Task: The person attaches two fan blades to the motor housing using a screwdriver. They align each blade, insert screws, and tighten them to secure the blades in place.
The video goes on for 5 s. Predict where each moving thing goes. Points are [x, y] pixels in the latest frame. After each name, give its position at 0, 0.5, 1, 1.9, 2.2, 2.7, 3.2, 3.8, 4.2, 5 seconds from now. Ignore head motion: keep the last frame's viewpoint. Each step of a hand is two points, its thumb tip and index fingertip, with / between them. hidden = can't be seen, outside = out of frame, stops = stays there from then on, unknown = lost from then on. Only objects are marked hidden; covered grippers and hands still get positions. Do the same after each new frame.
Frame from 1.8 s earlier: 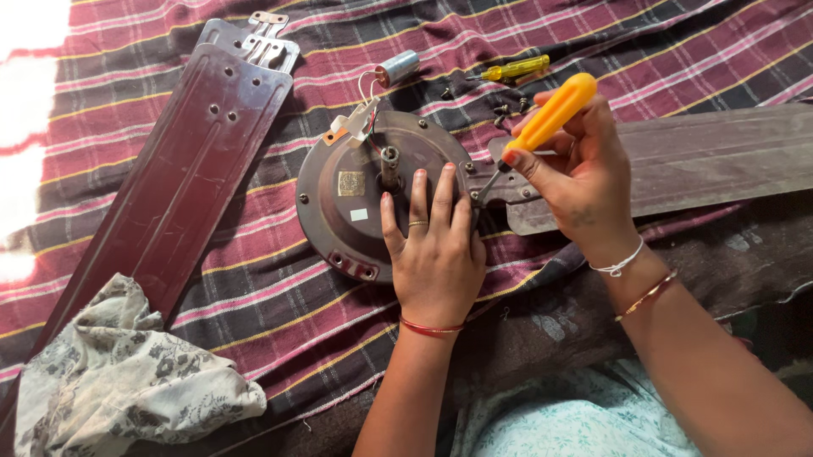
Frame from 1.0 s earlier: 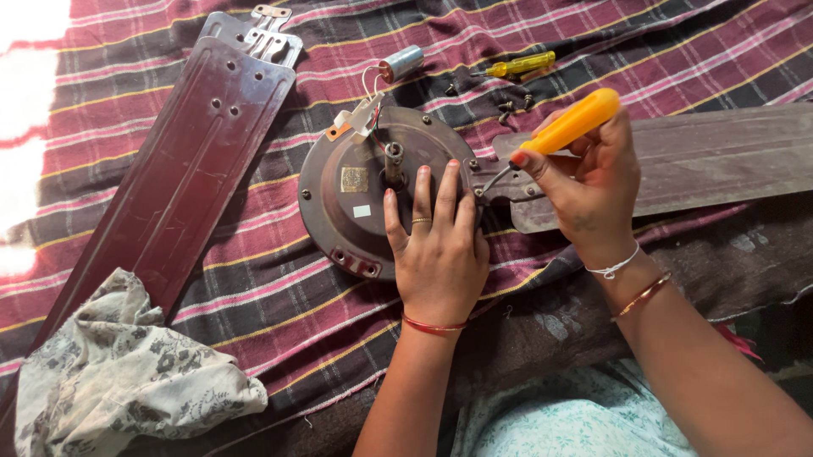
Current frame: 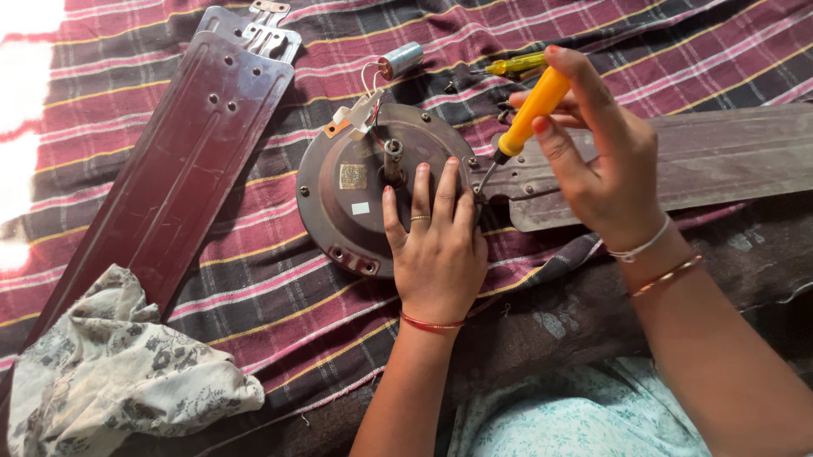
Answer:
large yellow-handled screwdriver: [525, 124] [531, 133] [531, 122] [529, 130] [523, 123] [522, 126] [530, 131] [532, 138] [535, 145] [550, 217]
grey-maroon fan blade: [709, 155] [709, 155] [709, 155] [709, 155] [709, 155] [709, 155] [709, 155] [709, 155] [709, 155] [693, 160]
left hand: [469, 221]/[465, 192] [468, 227]/[463, 192] [469, 223]/[463, 191] [469, 223]/[463, 189] [469, 221]/[463, 190] [468, 223]/[462, 189] [468, 220]/[462, 190] [466, 220]/[462, 187] [471, 223]/[464, 186] [359, 209]/[312, 190]
right hand: [529, 119]/[555, 53] [519, 131]/[561, 72] [555, 101]/[556, 46] [528, 100]/[547, 53] [543, 91]/[543, 44] [526, 107]/[546, 67] [525, 120]/[563, 78] [518, 116]/[570, 104] [547, 117]/[572, 100] [523, 236]/[521, 184]

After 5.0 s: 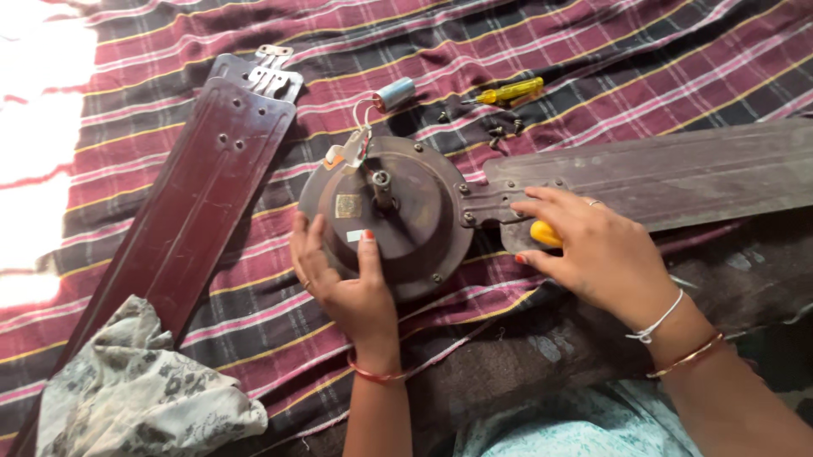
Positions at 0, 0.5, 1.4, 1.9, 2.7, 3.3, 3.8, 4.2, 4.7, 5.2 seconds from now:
large yellow-handled screwdriver: [551, 236] [554, 213] [533, 171] [505, 198] [508, 195] [530, 176] stops
round fan motor housing: [385, 216] [393, 175] [405, 98] stops
grey-maroon fan blade: [686, 178] [648, 155] [647, 121] [667, 124] stops
grey-maroon fan blade: [171, 237] [171, 237] [171, 237] [154, 229] [35, 93] [214, 300] [203, 314] [179, 329] stops
white patterned rag: [140, 387] [140, 387] [140, 387] [140, 387] [140, 387] [140, 387] [140, 387] [53, 373] [24, 393] outside
left hand: [366, 234]/[323, 217] [384, 184]/[341, 168] [332, 144]/[288, 114] [237, 193]/[218, 171] outside [233, 212]/[238, 218] [221, 217]/[225, 222] [122, 359]/[77, 316] [81, 374]/[39, 360] [89, 232]/[9, 190]
right hand: [526, 255]/[521, 205] [526, 221]/[528, 187] [506, 175]/[514, 155] [480, 207]/[485, 189] [484, 202]/[489, 184] [489, 194]/[491, 185] [500, 192]/[490, 182] stops

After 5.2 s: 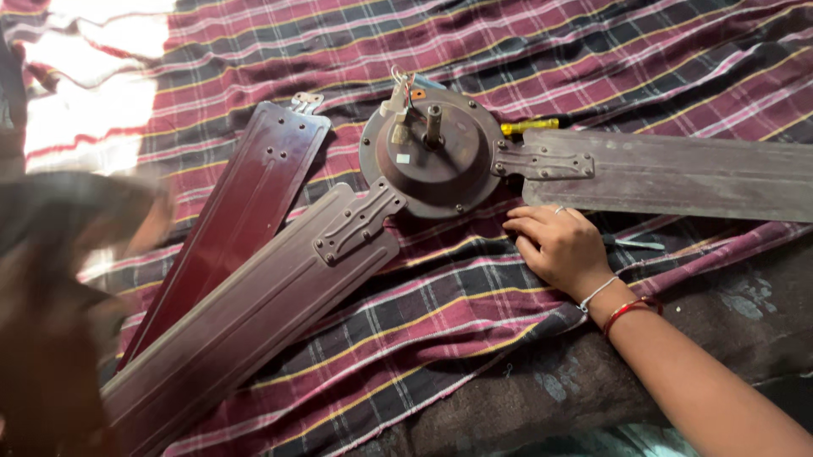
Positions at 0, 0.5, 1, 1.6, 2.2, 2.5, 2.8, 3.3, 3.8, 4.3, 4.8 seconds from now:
round fan motor housing: [431, 152] [431, 152] [431, 152] [427, 133] [424, 140] stops
grey-maroon fan blade: [673, 175] [673, 175] [673, 175] [667, 89] [643, 114] stops
grey-maroon fan blade: [231, 328] [231, 328] [216, 342] [228, 329] [228, 329] [228, 329] [228, 329] [218, 342] [216, 348] [214, 352] [204, 356]
white patterned rag: [70, 254] [155, 207] stops
left hand: [152, 265]/[97, 227] [376, 281]/[350, 208] [387, 278]/[368, 206] [509, 211]/[511, 172] [511, 193]/[508, 193] [510, 209]/[505, 210] [483, 236]/[490, 228] [397, 227]/[392, 215] [376, 228]/[368, 213] [379, 224]/[372, 212] [298, 220]/[295, 210]
right hand: [519, 236]/[511, 228] [517, 236]/[512, 225] [523, 236]/[525, 215] [542, 181]/[546, 165] [548, 186]/[544, 167] [544, 191]/[543, 174] [527, 211]/[520, 197] [483, 222]/[489, 203] [506, 221]/[502, 208] [480, 233]/[475, 224] [393, 242]/[396, 256]

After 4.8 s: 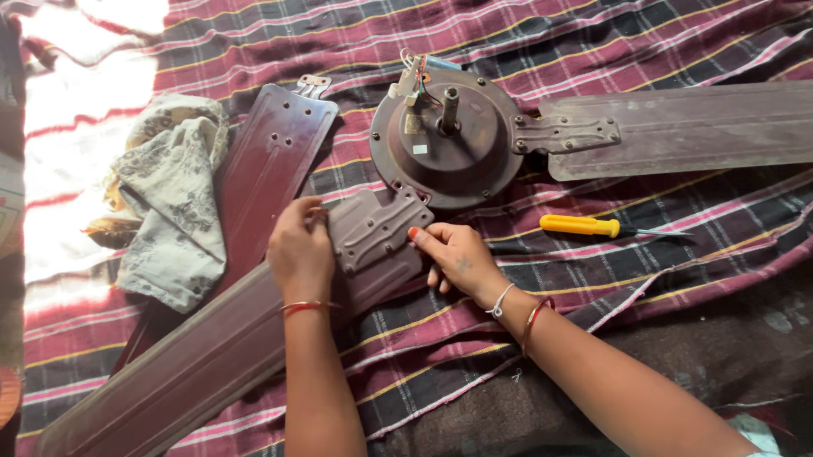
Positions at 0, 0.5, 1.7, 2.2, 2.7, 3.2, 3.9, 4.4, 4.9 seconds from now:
grey-maroon fan blade: [222, 343] [246, 349] [278, 359] [278, 360] [276, 360] [275, 360] [273, 356] [273, 357] [282, 350]
left hand: [318, 211]/[315, 201] [318, 209]/[321, 203] [397, 176]/[391, 174] [399, 177]/[391, 171] [391, 181]/[389, 169] [392, 181]/[394, 171] [386, 182]/[399, 174] [391, 179]/[400, 174] [413, 198]/[422, 188]
right hand: [413, 236]/[415, 250] [411, 214]/[416, 241] [409, 213]/[407, 237] [409, 213]/[408, 239] [408, 213]/[406, 235] [409, 213]/[407, 237] [408, 210]/[408, 238] [407, 210]/[406, 236] [411, 211]/[404, 230]

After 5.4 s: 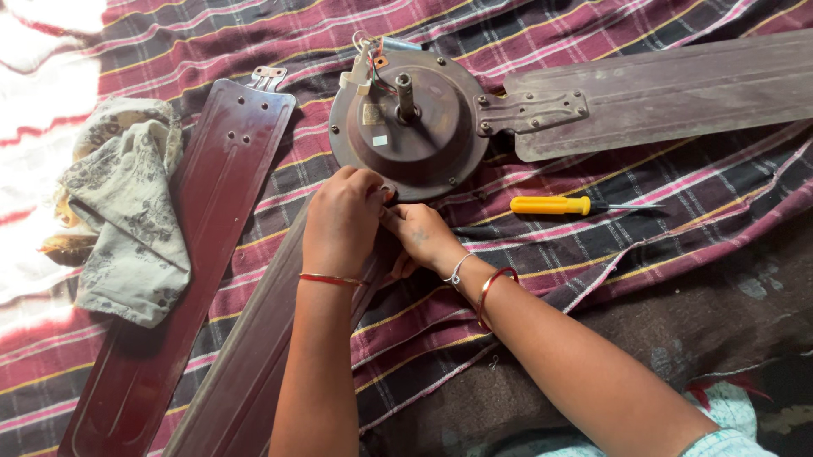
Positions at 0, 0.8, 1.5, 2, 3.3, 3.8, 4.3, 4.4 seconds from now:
left hand: [381, 189]/[381, 185] [381, 198]/[383, 188] [382, 194]/[389, 182] [381, 198]/[389, 182] [298, 204]/[290, 204] [307, 201]/[297, 199] stops
right hand: [379, 207]/[378, 227] [380, 209]/[378, 227] [381, 203]/[379, 228] [381, 205]/[381, 223] [382, 202]/[385, 226] [384, 206]/[386, 226] [382, 211]/[389, 241] [382, 212]/[388, 242]

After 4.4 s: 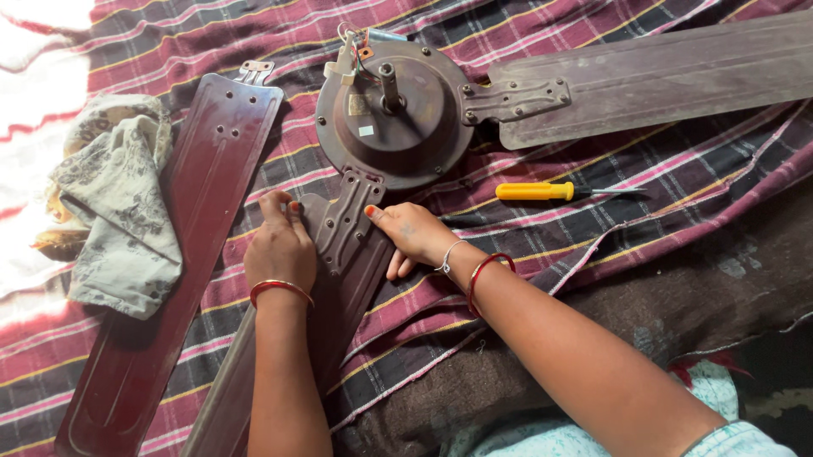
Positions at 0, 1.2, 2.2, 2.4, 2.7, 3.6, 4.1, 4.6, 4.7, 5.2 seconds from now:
grey-maroon fan blade: [250, 366] [253, 370] [261, 355] stops
left hand: [292, 205]/[282, 202] [336, 175]/[336, 168] [372, 195]/[383, 177] [377, 196]/[383, 168] [382, 187]/[377, 179] [384, 187]/[376, 174] [381, 185]/[381, 177] [384, 183]/[377, 184] stops
right hand: [368, 208]/[377, 237] [369, 203]/[372, 221] [373, 202]/[370, 222] [377, 203]/[372, 225] [375, 202]/[373, 226] [375, 204]/[371, 222] [373, 202]/[371, 224] stops

